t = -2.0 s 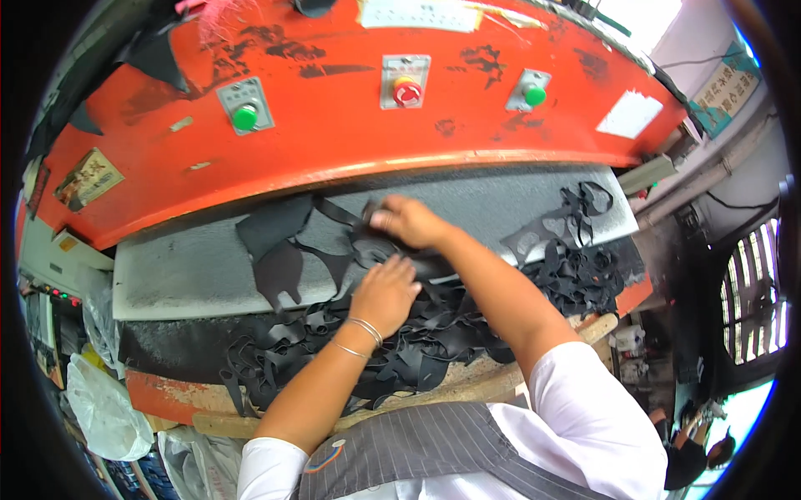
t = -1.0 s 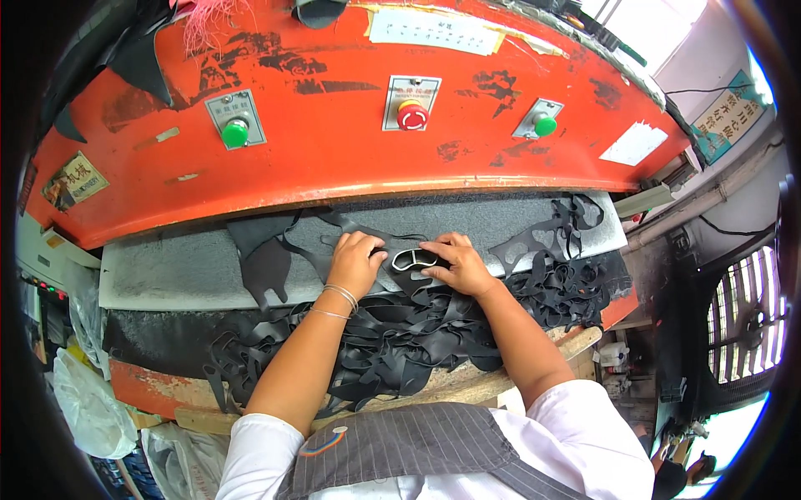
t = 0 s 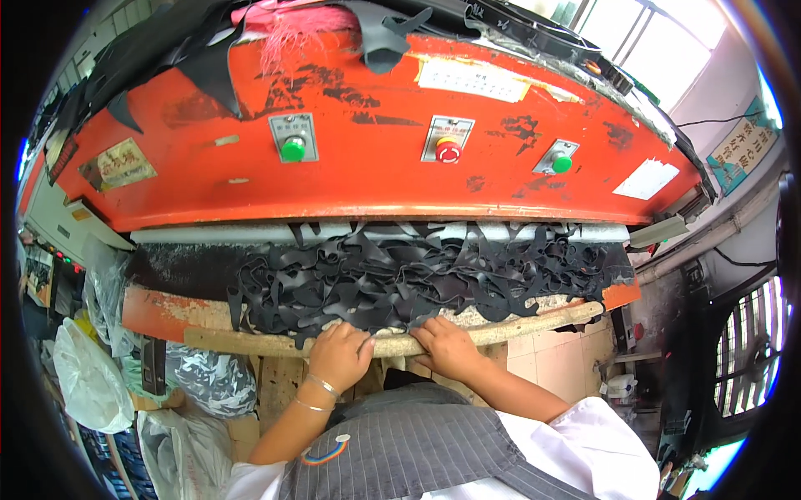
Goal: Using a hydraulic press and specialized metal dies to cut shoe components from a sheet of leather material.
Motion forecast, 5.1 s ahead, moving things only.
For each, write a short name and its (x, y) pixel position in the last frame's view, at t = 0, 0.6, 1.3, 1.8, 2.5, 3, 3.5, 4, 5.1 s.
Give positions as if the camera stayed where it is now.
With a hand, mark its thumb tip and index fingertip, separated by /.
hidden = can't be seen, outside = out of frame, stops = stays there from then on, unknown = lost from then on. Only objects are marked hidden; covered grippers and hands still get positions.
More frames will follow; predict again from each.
curved metal cutting die: (435, 208) (439, 211) (432, 209) (451, 250) (472, 224) (397, 204) stops
black leather sheet with cutouts: (338, 232) (338, 232) (345, 187) (358, 207) (374, 207) (355, 210) stops
sliding press table with gray cutting board: (382, 254) (369, 243) stops
left hand: (373, 344)/(367, 339) (329, 269)/(323, 264) (328, 213)/(325, 201) (322, 215)/(330, 187) (370, 177)/(364, 165) (375, 266)/(384, 247) (357, 229)/(359, 219) (322, 164)/(303, 185) (370, 226)/(372, 214)
right hand: (415, 364)/(412, 331) (444, 236)/(451, 209) (436, 231)/(443, 210) (450, 272)/(459, 256) (462, 248)/(472, 234) (400, 234)/(406, 203) (407, 228)/(424, 189) (543, 147)/(574, 138) (403, 221)/(415, 212)

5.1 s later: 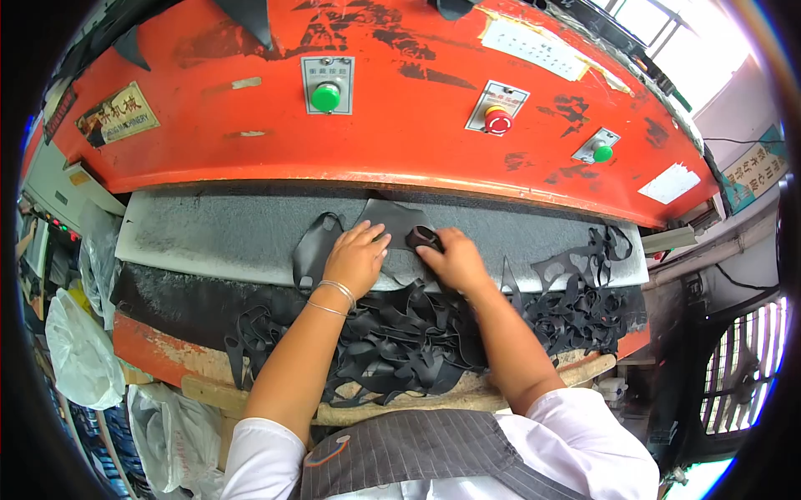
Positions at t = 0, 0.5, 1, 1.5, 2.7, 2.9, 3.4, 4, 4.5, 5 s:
curved metal cutting die: (423, 239) (411, 224) (411, 227) hidden (392, 224) (393, 221) (384, 238) (409, 236) (423, 236) (490, 275)
black leather sheet with cutouts: (373, 240) (375, 243) (369, 258) (369, 258) (366, 252) (366, 247) (378, 263) (378, 263) (378, 263) (426, 274)
sliding press table with gray cutting board: (382, 278) (382, 278) (382, 278) (382, 278) (382, 278) (382, 278) (382, 278) (327, 310) (362, 307) (362, 307)
left hand: (387, 257)/(390, 242) (389, 250)/(385, 235) (345, 187)/(340, 189) (384, 376)/(375, 379) (393, 272)/(384, 253) (392, 269)/(383, 251) (373, 150)/(356, 162) (383, 396)/(373, 396) (412, 341)/(397, 344) (400, 265)/(390, 260)
right hand: (425, 252)/(438, 239) (421, 240)/(420, 207) (574, 176)/(604, 164) (585, 216)/(606, 203) (406, 232)/(399, 207) (407, 232)/(397, 202) (636, 154)/(660, 159) (490, 190)/(510, 159) (448, 237)/(423, 214) (487, 282)/(492, 263)

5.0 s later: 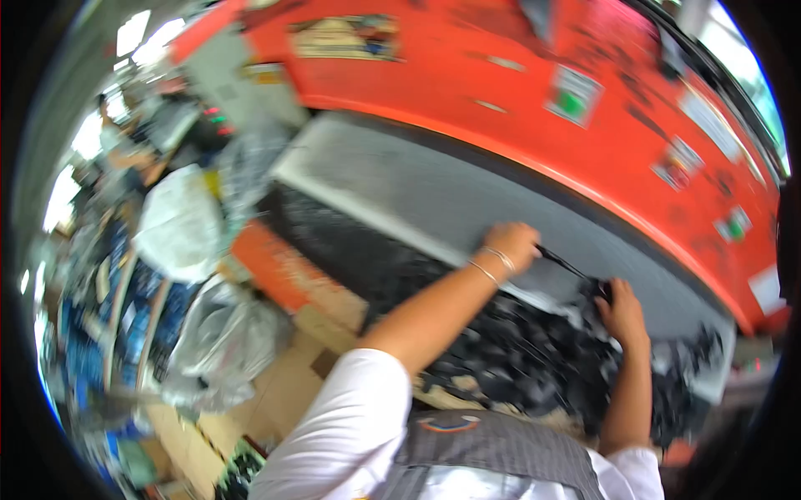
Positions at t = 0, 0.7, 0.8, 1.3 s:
curved metal cutting die: (602, 291) (517, 247) (521, 248) hidden
black leather sheet with cutouts: (557, 262) (520, 246) (517, 242) (526, 237)
left hand: (533, 253)/(525, 246) (492, 266)/(495, 251) (492, 262)/(497, 246) (490, 256)/(505, 244)
right hand: (595, 301)/(605, 285) (518, 242)/(532, 232) (521, 263)/(531, 230) unknown

